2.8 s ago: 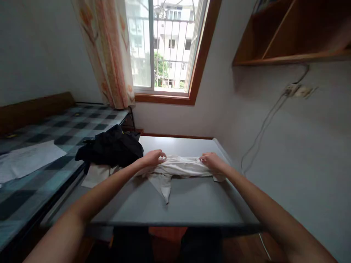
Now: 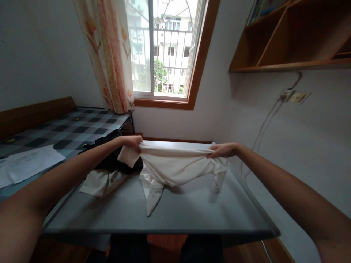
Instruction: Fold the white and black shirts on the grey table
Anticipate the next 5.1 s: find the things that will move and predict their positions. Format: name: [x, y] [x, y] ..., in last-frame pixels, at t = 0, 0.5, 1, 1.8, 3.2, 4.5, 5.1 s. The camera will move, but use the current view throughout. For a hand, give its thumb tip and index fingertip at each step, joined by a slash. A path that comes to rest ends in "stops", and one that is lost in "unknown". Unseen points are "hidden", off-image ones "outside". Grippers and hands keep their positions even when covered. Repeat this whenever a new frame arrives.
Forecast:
white T-shirt: [177, 165] [192, 121] [213, 176] [181, 176] [185, 174] [187, 183] [188, 185]
left hand: [140, 152]/[141, 149] [146, 102]/[147, 100] unknown
right hand: [207, 157]/[207, 158] [228, 105]/[231, 107] [255, 102]/[251, 112] [194, 165]/[194, 159] [206, 172]/[207, 165] [209, 163]/[209, 161] [215, 152]/[218, 150]

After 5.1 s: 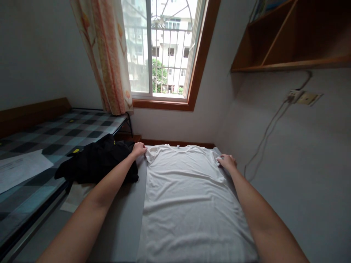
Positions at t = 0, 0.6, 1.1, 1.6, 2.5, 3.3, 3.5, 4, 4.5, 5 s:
white T-shirt: [188, 197] [189, 194] [191, 193] [185, 189] [182, 193] [183, 207] stops
black T-shirt with white lettering: [105, 158] [105, 158] [105, 158] [105, 158] [105, 158] [105, 158] [105, 158] [112, 164] [132, 165] [131, 167]
left hand: [147, 148]/[145, 148] [148, 147]/[147, 147] [149, 149]/[150, 146] [169, 157]/[165, 150] [173, 165]/[171, 157] [169, 175]/[171, 168] [158, 162]/[160, 157] [117, 144]/[115, 143] [144, 140]/[144, 136] [123, 150]/[122, 147]
right hand: [218, 159]/[220, 156] [228, 153]/[231, 154] [218, 154]/[225, 148] [191, 159]/[194, 153] [184, 162]/[187, 155] [186, 166]/[188, 161] [186, 166]/[188, 161] [186, 167]/[188, 161] [186, 167]/[185, 163] [160, 165]/[159, 161]

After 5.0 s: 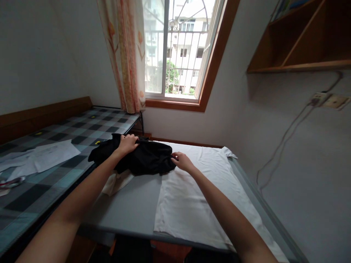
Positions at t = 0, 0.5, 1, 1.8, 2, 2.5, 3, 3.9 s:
black T-shirt with white lettering: [148, 157] [144, 156] [151, 154] [186, 123] [211, 119] [197, 187] [194, 187] [202, 194]
left hand: [140, 143]/[139, 141] [140, 132]/[139, 133] [132, 153]/[128, 150] [141, 106]/[141, 102] [156, 109]/[158, 105] [161, 160]/[162, 158] [161, 159]/[156, 155] [168, 165]/[165, 161]
right hand: [172, 159]/[171, 156] [161, 170]/[165, 168] [195, 128]/[190, 130] [281, 88]/[273, 85] [346, 93]/outside [232, 167]/[230, 166] [207, 157]/[205, 152] [239, 178]/[242, 178]

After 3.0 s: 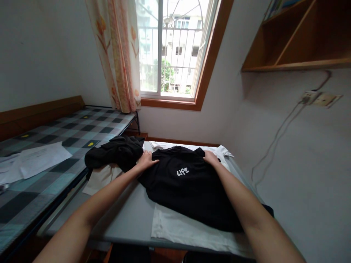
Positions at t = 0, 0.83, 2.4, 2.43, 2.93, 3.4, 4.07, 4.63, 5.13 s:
black T-shirt with white lettering: [192, 188] [200, 195] [198, 193] [199, 193] [200, 198] [200, 202] [216, 180] [205, 137] [205, 197]
left hand: [157, 160]/[152, 156] [165, 166]/[162, 162] [160, 167]/[159, 160] [162, 168]/[162, 160] [170, 179]/[171, 166] [169, 188]/[171, 184] [167, 157]/[171, 151] [165, 119]/[168, 112] [166, 131]/[166, 123]
right hand: [204, 157]/[202, 151] [236, 178]/[239, 177] [223, 181]/[220, 171] [222, 181]/[219, 172] [231, 201]/[224, 191] [232, 204]/[223, 200] [247, 162]/[237, 158] [250, 130]/[249, 127] [238, 144]/[232, 136]

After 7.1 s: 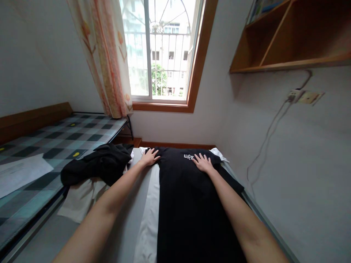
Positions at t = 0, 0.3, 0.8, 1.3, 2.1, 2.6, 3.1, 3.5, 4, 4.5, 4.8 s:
right hand: [193, 158]/[195, 154] [198, 164]/[199, 158] [199, 165]/[200, 161] [195, 166]/[196, 159] [198, 166]/[197, 163] [217, 160]/[218, 159] [214, 157]/[217, 151] [206, 177]/[205, 167] [227, 192]/[236, 196] unknown

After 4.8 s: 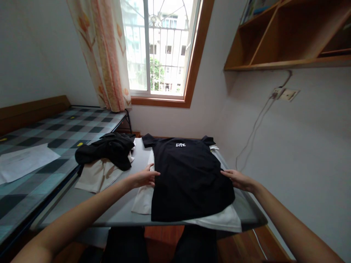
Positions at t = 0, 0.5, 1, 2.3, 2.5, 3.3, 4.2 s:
black T-shirt with white lettering: [188, 178] [186, 171] [184, 179] [182, 182] [182, 182] [188, 186] [188, 182]
left hand: [160, 175]/[156, 164] [154, 174]/[158, 162] [143, 193]/[152, 172] [140, 185]/[146, 171] [154, 169]/[157, 160] [168, 168]/[169, 161] [149, 149]/[149, 149]
right hand: [219, 173]/[218, 176] [225, 187]/[217, 181] [230, 211]/[227, 202] [221, 204]/[232, 208] [205, 172]/[207, 172] [204, 169]/[205, 162] [184, 154]/[186, 149]

